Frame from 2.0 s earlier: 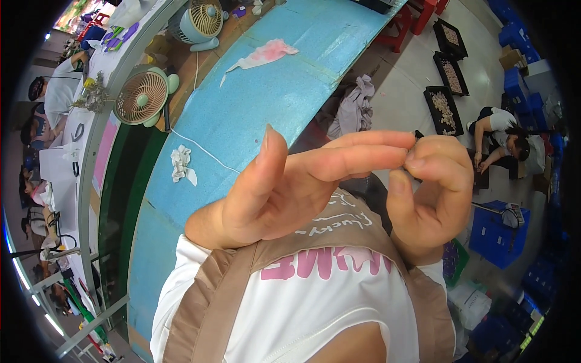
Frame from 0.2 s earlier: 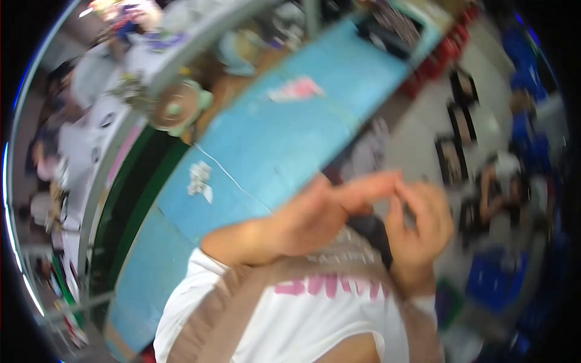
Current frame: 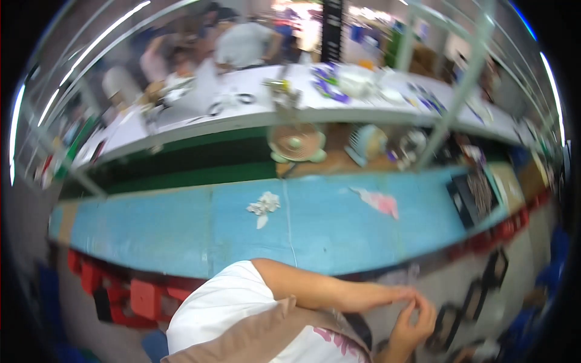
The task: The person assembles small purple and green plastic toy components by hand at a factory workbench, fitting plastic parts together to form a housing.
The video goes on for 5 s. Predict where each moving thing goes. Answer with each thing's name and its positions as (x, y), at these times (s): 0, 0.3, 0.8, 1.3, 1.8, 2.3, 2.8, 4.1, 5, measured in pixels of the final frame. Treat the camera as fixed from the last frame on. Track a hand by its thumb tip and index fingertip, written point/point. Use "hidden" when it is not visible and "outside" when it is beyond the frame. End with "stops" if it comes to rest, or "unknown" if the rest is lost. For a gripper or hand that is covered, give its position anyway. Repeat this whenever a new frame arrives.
left hand: (396, 302)/(406, 308) (379, 270)/(390, 280) (311, 267)/(317, 266) (242, 255)/(247, 262) (224, 267)/(228, 272) (223, 277)/(226, 280) (204, 265)/(219, 271) stops
right hand: (412, 302)/(416, 297) (388, 282)/(391, 279) (335, 265)/(336, 263) (252, 276)/(253, 269) (232, 288)/(231, 283) (234, 296)/(234, 293) (215, 278)/(208, 268) (212, 282)/(205, 278) (215, 281)/(208, 278)

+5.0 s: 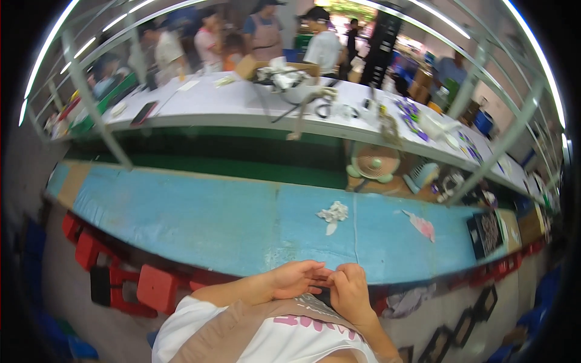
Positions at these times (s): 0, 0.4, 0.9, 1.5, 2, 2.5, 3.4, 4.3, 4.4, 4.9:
left hand: (323, 263)/(338, 275) (326, 256)/(339, 267) (300, 255)/(319, 262) (311, 262)/(326, 261) (336, 259)/(347, 261) (356, 268)/(367, 272) (378, 232)/(408, 272) (375, 246)/(403, 267) (375, 248)/(404, 270) (382, 258)/(404, 263)
right hand: (335, 284)/(334, 281) (337, 274)/(335, 270) (318, 267)/(316, 265) (326, 261)/(327, 257) (349, 264)/(352, 257) (370, 274)/(374, 269) (465, 312)/(432, 322) (443, 321)/(408, 322) (439, 322)/(406, 323) (388, 335)/(386, 321)

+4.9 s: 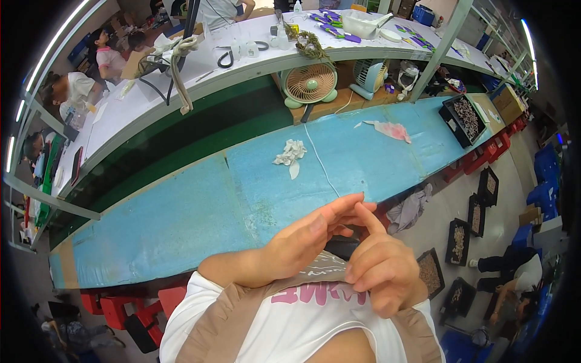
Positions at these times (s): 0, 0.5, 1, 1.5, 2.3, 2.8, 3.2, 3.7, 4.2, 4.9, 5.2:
purple and green toy housing with red wire: (332, 16) (332, 16) (332, 16) (332, 16) (332, 16) (332, 16) (317, 11) (319, 16) (320, 14) (366, 93) (359, 157)
purple and green toy housing: (330, 30) (330, 30) (330, 30) (330, 30) (330, 30) hidden hidden hidden hidden (342, 100) (338, 170)
purple and green toy housing: (320, 19) (320, 19) (320, 19) (320, 19) (320, 19) (320, 19) (317, 18) (314, 18) (312, 18) (352, 94) (345, 169)
left hand: (322, 212)/(365, 196) (349, 252)/(371, 209) unknown
right hand: (369, 306)/(364, 285) (329, 298)/(343, 283) (323, 281)/(341, 272) (394, 234)/(400, 227) (423, 155)/(426, 152) (326, 33)/(326, 28) (321, 20)/(324, 15) (315, 24)/(328, 14) (314, 26)/(321, 12) (366, 113)/(342, 99) (353, 157)/(349, 160)

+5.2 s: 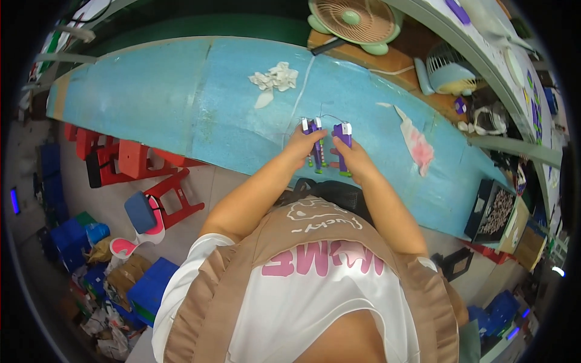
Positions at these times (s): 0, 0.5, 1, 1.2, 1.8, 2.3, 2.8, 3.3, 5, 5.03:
purple and green toy housing with red wire: (343, 143) (368, 172) (380, 219) (379, 233) (374, 246) (374, 269) (382, 242) (394, 268) (407, 264) (408, 264)
purple and green toy housing: (308, 136) (312, 147) stops
purple and green toy housing: (318, 141) (339, 159) stops
left hand: (327, 132)/(319, 125) (369, 158)/(362, 135) (373, 190)/(391, 161) (370, 210)/(392, 180) (380, 251)/(398, 196) (361, 224)/(394, 184) (391, 268)/(392, 223) (390, 282)/(400, 270) (385, 277)/(401, 293) (384, 279)/(398, 295)
right hand: (334, 138)/(333, 134) (363, 202)/(368, 158) (355, 254)/(410, 194) (365, 264)/(413, 196) (366, 261)/(394, 197) (381, 251)/(384, 214) (363, 247)/(357, 235) (367, 251)/(362, 227) (387, 252)/(402, 211) (391, 249)/(412, 203)

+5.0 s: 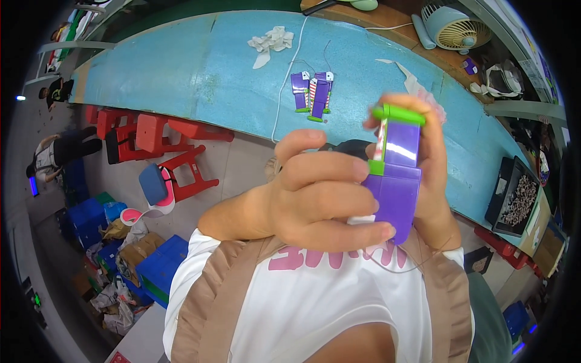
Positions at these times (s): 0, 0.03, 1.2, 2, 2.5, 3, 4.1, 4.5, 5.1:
purple and green toy housing with red wire: (392, 177) (392, 172) (347, 148) (353, 170) (353, 157) (345, 155) (360, 149) (346, 151) (331, 147)
left hand: (370, 212)/(389, 232) (367, 211)/(384, 232) (350, 142)/(342, 131) (358, 117)/(364, 140) (350, 108)/(363, 137) unknown
right hand: (364, 164)/(378, 108) (368, 158)/(387, 96) (340, 203)/(345, 168) (360, 204)/(398, 177) (349, 228)/(388, 183) (357, 245)/(392, 188) (367, 153)/(367, 148) (349, 223)/(347, 195) (364, 219)/(391, 174)

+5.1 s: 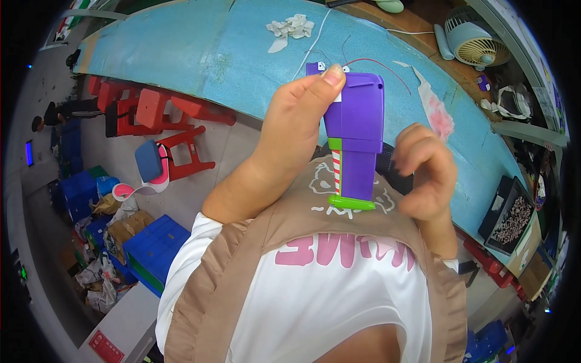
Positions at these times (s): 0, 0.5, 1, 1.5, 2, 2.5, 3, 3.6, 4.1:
purple and green toy housing with red wire: (354, 136) (357, 144) (353, 132) (356, 148) (353, 97) (351, 122) (356, 123) (345, 115) (302, 78)
left hand: (335, 72)/(358, 104) (318, 70)/(367, 103) (330, 111)/(366, 100) (356, 128)/(382, 133) (295, 65)/(352, 55) (323, 91)/(351, 57) (262, 67)/(363, 56) (250, 52)/(359, 48) (246, 27)/(316, 23)
right hand: (378, 214)/(407, 172) (418, 229)/(407, 176) (371, 181)/(380, 172) (359, 225)/(387, 182) (379, 168)/(381, 131) (396, 156)/(409, 117) (396, 158)/(409, 125) (383, 157)/(398, 125) (359, 151)/(376, 94)

